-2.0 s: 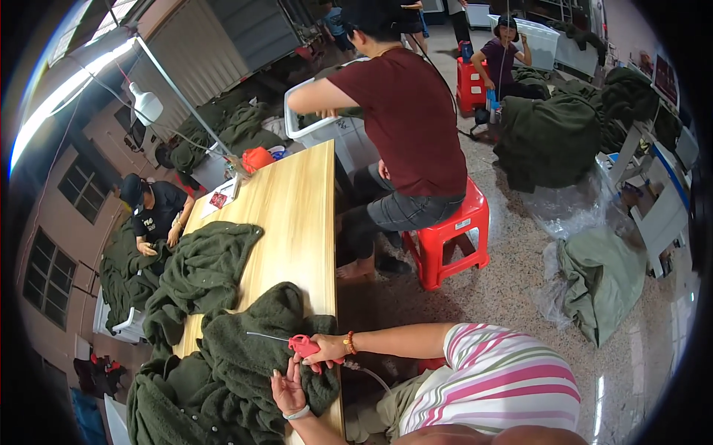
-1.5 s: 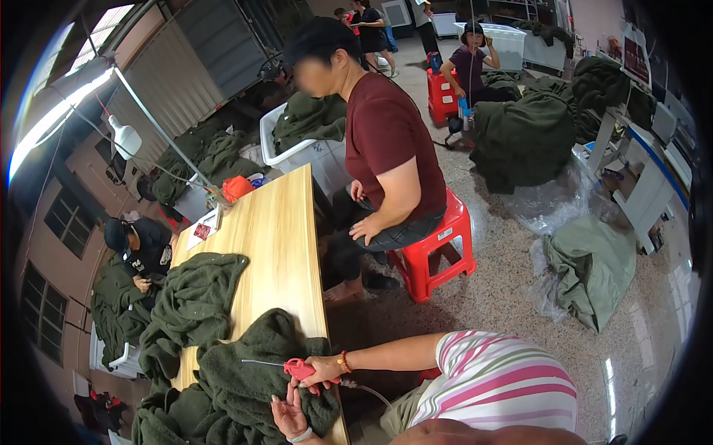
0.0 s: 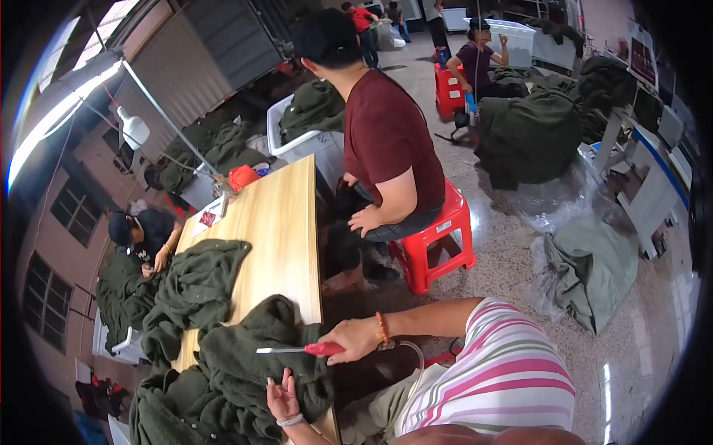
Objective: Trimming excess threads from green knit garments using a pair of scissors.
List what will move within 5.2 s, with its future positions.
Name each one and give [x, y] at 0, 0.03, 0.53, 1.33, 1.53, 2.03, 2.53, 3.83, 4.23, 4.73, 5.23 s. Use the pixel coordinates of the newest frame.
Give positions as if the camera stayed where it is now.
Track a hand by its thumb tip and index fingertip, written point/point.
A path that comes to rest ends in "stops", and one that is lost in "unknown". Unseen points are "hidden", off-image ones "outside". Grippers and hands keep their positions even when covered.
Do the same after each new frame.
red air blow gun: [323, 349] [329, 348] [358, 343] [392, 237] [430, 188] [368, 327] [372, 352] [382, 341] [356, 347] [382, 349] [338, 365]
green knit cardigan: [258, 356] [258, 356] [258, 356] [258, 356] [258, 356] [258, 356] [258, 356] [258, 356] [258, 356] [264, 358] [259, 335]
left hand: [268, 383]/[274, 381] [268, 386]/[274, 385] [282, 378]/[287, 373] [281, 377]/[285, 371] [283, 378]/[288, 378] [289, 371]/[297, 364] [286, 374]/[297, 375] [296, 371]/[310, 369] [302, 370]/[314, 363] [286, 385]/[298, 392] [291, 357]/[283, 358]
right hand: [332, 367]/[325, 356] [335, 365]/[329, 353] [364, 357]/[357, 347] [375, 252]/[365, 246] [410, 206]/[401, 202] [375, 340]/[369, 327] [382, 360]/[376, 348] [391, 349]/[386, 339] [370, 352]/[365, 341] [391, 356]/[384, 349] [350, 364]/[346, 357]

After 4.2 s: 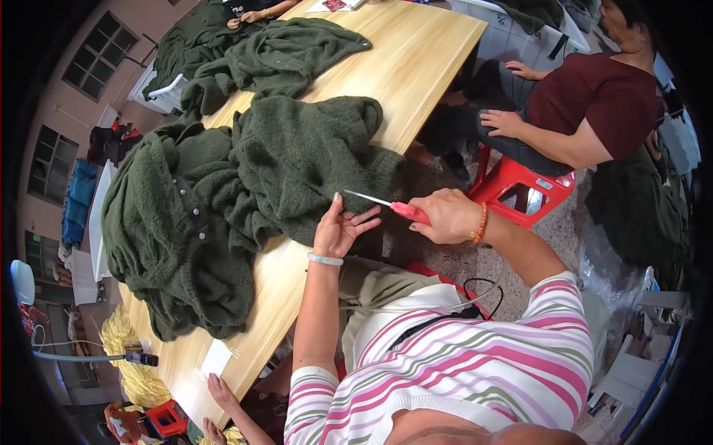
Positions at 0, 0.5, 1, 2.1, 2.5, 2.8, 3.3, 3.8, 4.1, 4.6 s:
red air blow gun: [409, 212] [428, 235] [371, 215] [413, 147] [409, 150] [404, 162] [416, 192] [410, 200] [411, 199] [409, 205]
green knit cardigan: [312, 158] [311, 161] [324, 137] [484, 112] stops
green knit cardigan: [287, 56] [287, 56] [287, 56] [287, 56] [287, 61] [293, 96] [301, 114] stops
left hand: [334, 194]/[352, 197] [307, 201]/[313, 215] [334, 175]/[326, 171] [316, 104]/[307, 82] [306, 124]/[302, 122] [324, 195]/[321, 198] [316, 181]/[324, 180] [329, 165]/[328, 168] [329, 160]/[331, 165] [335, 168]/[334, 171]
right hand: [418, 230]/[421, 214] [431, 249]/[429, 236] [384, 223]/[384, 213] [408, 157]/[408, 140] [405, 160]/[404, 144] [401, 174]/[398, 155] [413, 206]/[409, 182] [410, 213]/[408, 191] [411, 213]/[408, 191] [412, 219]/[412, 201]

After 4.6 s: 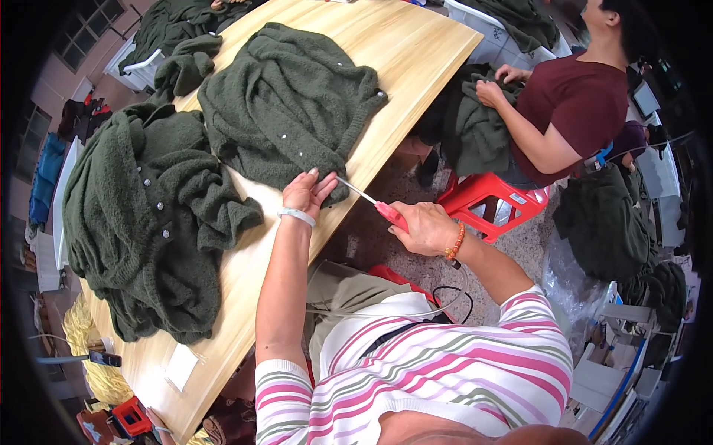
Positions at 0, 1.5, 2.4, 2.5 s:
red air blow gun: [391, 216] [364, 190] [362, 184] [360, 184]
left hand: [314, 169]/[312, 171] [296, 166]/[299, 165] [283, 137]/[289, 142] [284, 137]/[289, 141]
right hand: [394, 231]/[394, 212] [365, 205]/[362, 180] [361, 198]/[357, 172] [359, 197]/[356, 173]

